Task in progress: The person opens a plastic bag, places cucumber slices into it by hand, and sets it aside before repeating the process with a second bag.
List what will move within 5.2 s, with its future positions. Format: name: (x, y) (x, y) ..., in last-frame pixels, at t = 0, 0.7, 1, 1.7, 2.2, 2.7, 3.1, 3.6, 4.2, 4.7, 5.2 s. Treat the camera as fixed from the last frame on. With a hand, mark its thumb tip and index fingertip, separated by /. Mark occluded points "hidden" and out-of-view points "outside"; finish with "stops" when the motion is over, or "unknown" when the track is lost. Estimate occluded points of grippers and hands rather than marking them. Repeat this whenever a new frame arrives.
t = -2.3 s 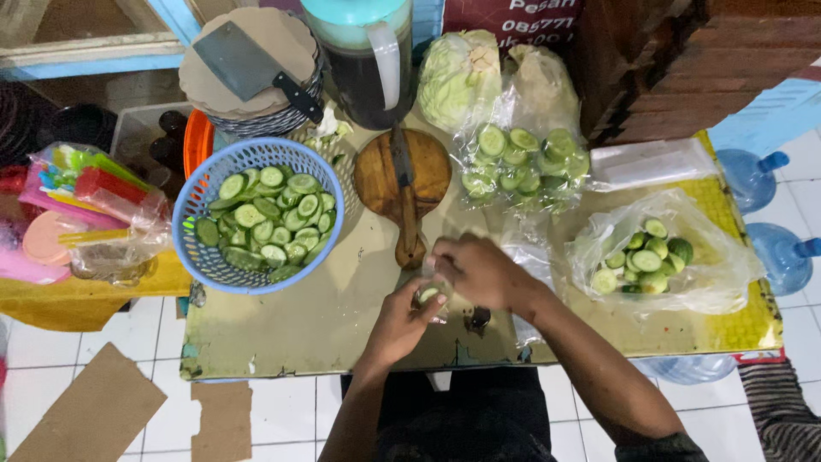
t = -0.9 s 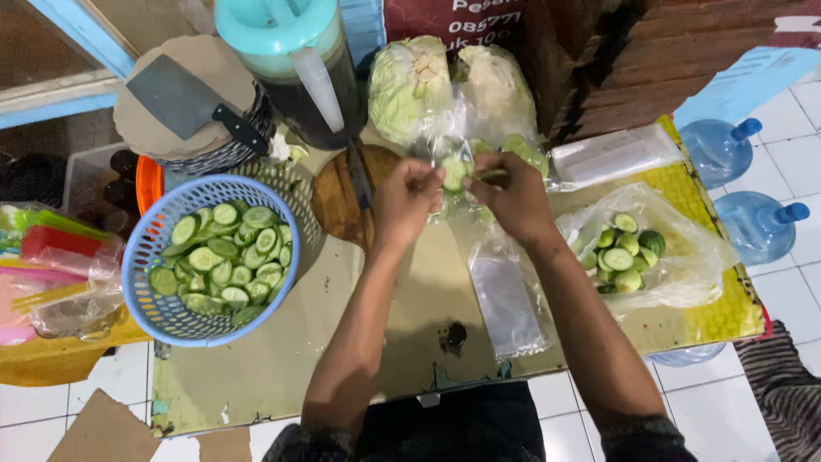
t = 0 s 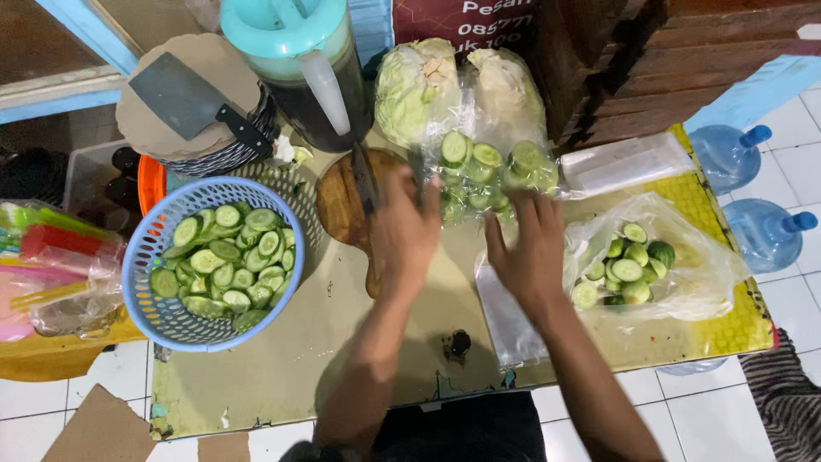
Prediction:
small clear plastic bag: hidden hidden hidden hidden hidden hidden (503, 285) (504, 279) (443, 260) (391, 308) (371, 303)
left hand: (433, 188)/(410, 181) (507, 260)/(514, 248) (511, 258)/(513, 253) (490, 265)/(496, 264) (497, 268)/(497, 266) (493, 270)/(494, 264) (498, 268)/(499, 261) (501, 255)/(501, 248) (418, 259)/(414, 250) (389, 331)/(384, 319) (370, 332)/(362, 326)
right hand: (491, 216)/(505, 191) (495, 352)/(502, 325) (490, 346)/(502, 318) (489, 339)/(503, 315) (492, 336)/(502, 315) (488, 334)/(500, 313) (489, 333)/(502, 311) (490, 333)/(503, 310) (484, 334)/(499, 310) (397, 336)/(395, 317) (389, 327)/(381, 310)

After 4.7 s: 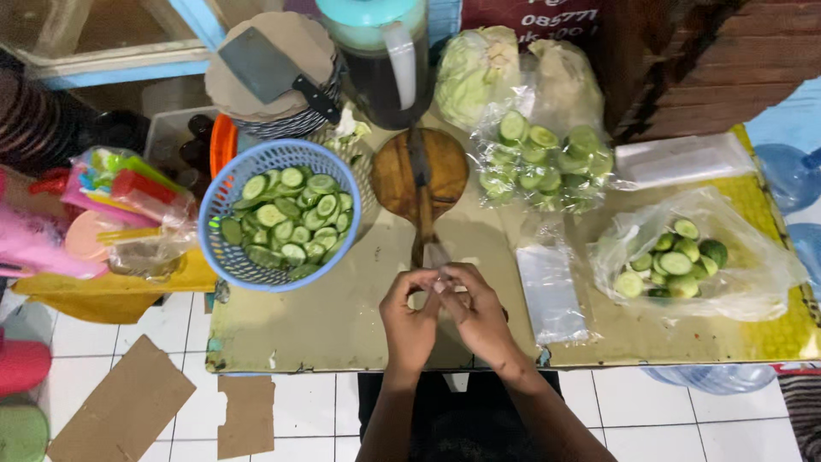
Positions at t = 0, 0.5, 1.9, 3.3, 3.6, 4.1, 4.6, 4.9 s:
small clear plastic bag: (436, 261) (417, 256) (424, 257) (424, 250) (418, 255) stops
left hand: (433, 281)/(429, 269) (414, 282)/(407, 276) (415, 281)/(412, 271) (419, 280)/(403, 267) (403, 267)/(388, 265) (407, 270)/(398, 277) (411, 275)/(403, 280) (416, 267)/(409, 281)
right hand: (440, 288)/(438, 271) (432, 280)/(425, 264) (422, 279)/(429, 269) (440, 263)/(452, 265) (438, 273)/(443, 267) (429, 274)/(439, 265) (433, 285)/(428, 275) (433, 294)/(426, 277)

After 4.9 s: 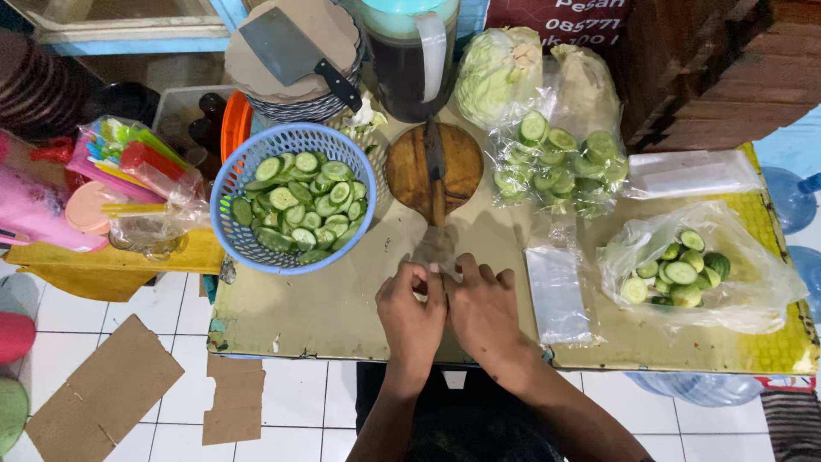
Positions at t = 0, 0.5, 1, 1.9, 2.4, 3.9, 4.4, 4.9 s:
small clear plastic bag: (435, 249) (417, 255) (418, 257) (425, 306) (419, 315) (303, 323) stops
left hand: (434, 266)/(427, 279) (438, 282)/(432, 293) (427, 294)/(417, 290) (445, 349)/(413, 275) (425, 327)/(417, 282) (326, 321)/(306, 318) (327, 319)/(311, 312) (327, 318)/(310, 310)
right hand: (448, 294)/(441, 277) (439, 281)/(433, 255) (440, 279)/(429, 253) (435, 319)/(417, 289) (422, 325)/(414, 305) (282, 168)/(279, 167) (264, 173)/(279, 144) (262, 180)/(275, 146)

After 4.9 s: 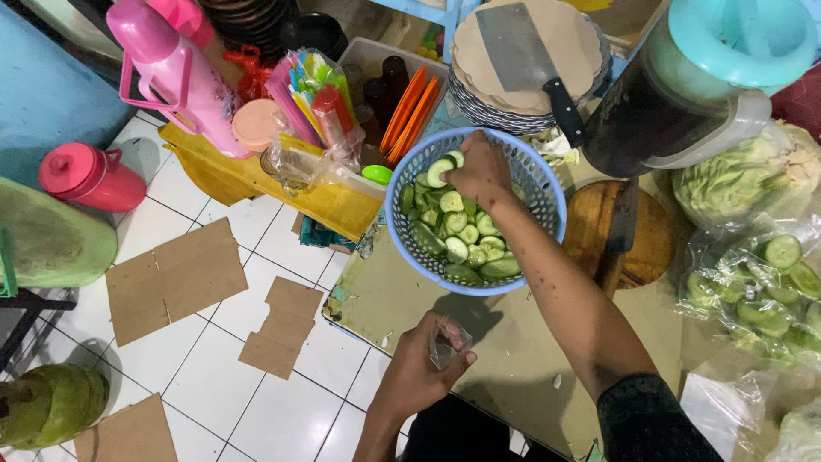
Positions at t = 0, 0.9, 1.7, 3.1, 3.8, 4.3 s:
small clear plastic bag: (446, 343) (469, 340) (505, 352) (569, 380) (595, 402) (635, 368)
small stack of cucumber slices: (443, 171) (501, 242) (553, 331) (574, 383) (596, 421) (633, 382)
left hand: (472, 356)/(456, 337) (500, 354)/(489, 342) (536, 349)/(530, 350) (599, 391)/(592, 372) (618, 423)/(608, 397) (638, 379)/(633, 361)
right hand: (441, 177)/(466, 150) (511, 230)/(501, 213) (558, 331)/(540, 304) (597, 405)/(595, 389) (655, 393)/(655, 384) (669, 415)/(691, 366)

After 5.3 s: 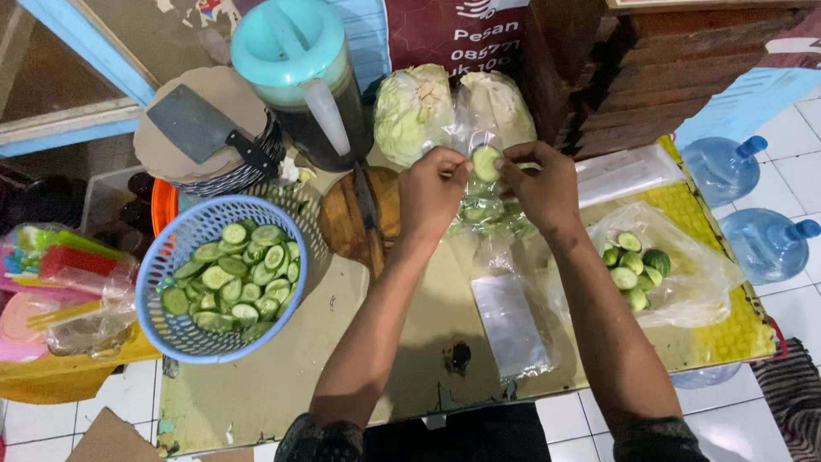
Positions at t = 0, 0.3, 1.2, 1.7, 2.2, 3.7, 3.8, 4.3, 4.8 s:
left hand: (469, 167)/(464, 163) (472, 151)/(469, 153) (483, 247)/(485, 246) (496, 263)/(484, 265) (487, 259)/(491, 264) (489, 265)/(495, 264) (489, 263)/(501, 256) (495, 264)/(498, 262) (492, 270)/(495, 270)
right hand: (498, 163)/(504, 158) (492, 157)/(505, 148) (499, 306)/(501, 295) (493, 332)/(499, 314) stops

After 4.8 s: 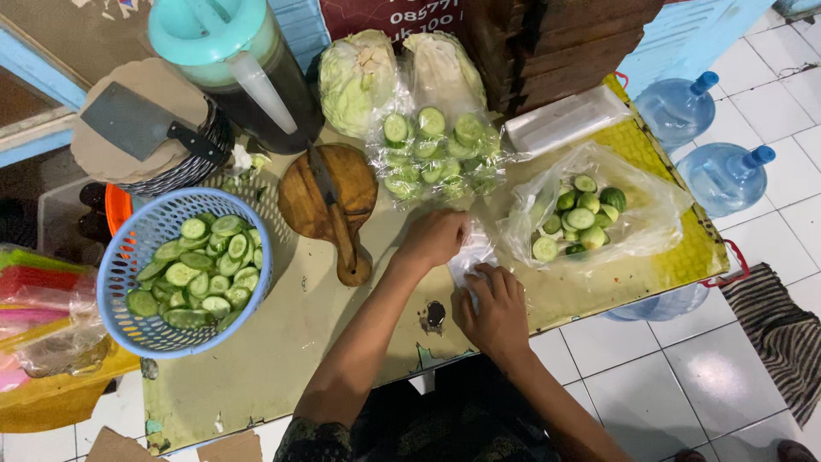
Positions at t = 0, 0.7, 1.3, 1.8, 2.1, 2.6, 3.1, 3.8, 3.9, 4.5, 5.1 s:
small clear plastic bag: hidden (470, 254) (465, 234) (408, 239) (397, 261) (370, 282) (351, 280) (351, 290) (353, 287) (336, 278) (339, 280)
left hand: (457, 235)/(460, 235) (464, 237)/(464, 229) (463, 202)/(452, 201) (370, 244)/(368, 245) (394, 293)/(380, 292) (365, 305)/(369, 300) (343, 308)/(335, 296) (340, 304)/(325, 307) (341, 306)/(331, 304) (336, 300)/(327, 302) (328, 297)/(325, 306)
right hand: (463, 295)/(469, 275) (463, 296)/(468, 276) (463, 295)/(470, 276) (453, 302)/(459, 278) (398, 304)/(395, 287) (382, 301)/(377, 293) (371, 300)/(378, 290) (365, 294)/(375, 292) (363, 293)/(375, 293) (357, 294)/(360, 278) (362, 305)/(359, 300)

